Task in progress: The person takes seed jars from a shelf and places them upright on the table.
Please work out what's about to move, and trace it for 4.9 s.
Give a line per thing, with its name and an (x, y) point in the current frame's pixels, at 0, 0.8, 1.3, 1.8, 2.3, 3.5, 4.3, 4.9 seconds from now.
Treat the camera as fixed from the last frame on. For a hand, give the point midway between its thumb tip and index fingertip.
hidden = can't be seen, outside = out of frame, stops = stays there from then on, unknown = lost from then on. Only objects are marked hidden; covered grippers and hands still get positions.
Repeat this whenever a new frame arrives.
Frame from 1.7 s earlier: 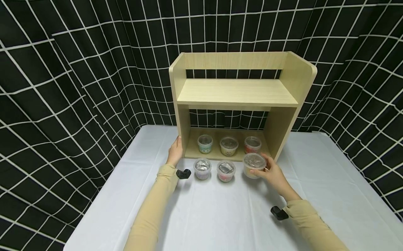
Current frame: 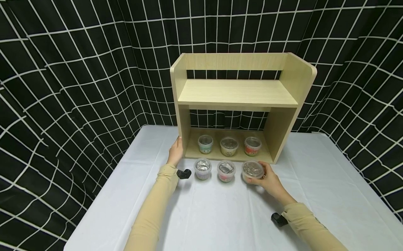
right hand: (258, 170) (258, 172) (262, 169) (266, 158) (265, 145) (262, 140) (258, 141) (258, 147)

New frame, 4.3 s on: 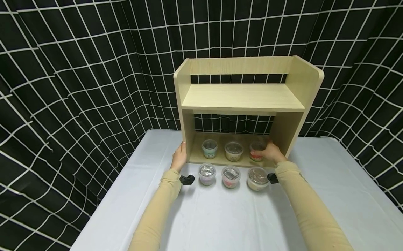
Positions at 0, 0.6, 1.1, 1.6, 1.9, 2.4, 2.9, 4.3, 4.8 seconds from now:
small seed jar with red label: (257, 151) (257, 152) (258, 151) (258, 152) (259, 151) (259, 146) (254, 142) (219, 181) (209, 193)
right hand: (264, 146) (263, 152) (264, 155) (264, 157) (264, 150) (264, 145) (260, 139) (223, 180) (214, 192)

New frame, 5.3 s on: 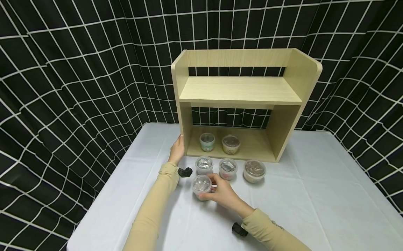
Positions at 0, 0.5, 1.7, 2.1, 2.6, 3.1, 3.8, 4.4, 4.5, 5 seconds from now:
right hand: (206, 187) (206, 186) (207, 188) (207, 188) (209, 187) (217, 180) (229, 159) (236, 146) (237, 145) (237, 139)

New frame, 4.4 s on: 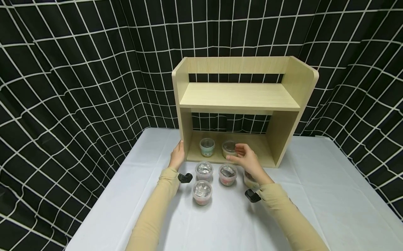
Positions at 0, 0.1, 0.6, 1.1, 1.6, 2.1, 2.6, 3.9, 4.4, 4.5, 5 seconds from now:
right hand: (236, 151) (236, 150) (237, 144) (236, 143) (237, 145) (237, 146) (235, 149) (236, 148) (236, 146) (236, 145) (233, 141)

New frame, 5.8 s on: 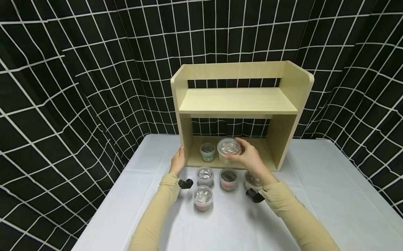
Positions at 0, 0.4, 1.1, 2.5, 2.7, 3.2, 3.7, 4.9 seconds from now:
wide seed jar with yellow label: (229, 150) (230, 155) (236, 169) (232, 197) stops
right hand: (234, 147) (236, 151) (242, 166) (238, 194) stops

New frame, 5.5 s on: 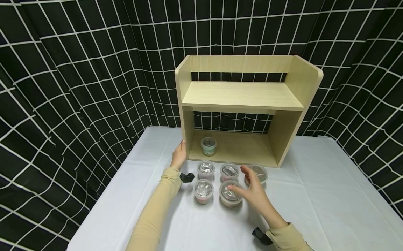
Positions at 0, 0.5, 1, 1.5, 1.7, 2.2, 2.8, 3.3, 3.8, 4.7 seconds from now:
right hand: (239, 176) (230, 154) (221, 143) (218, 142) (217, 143) (216, 144) (215, 145) stops

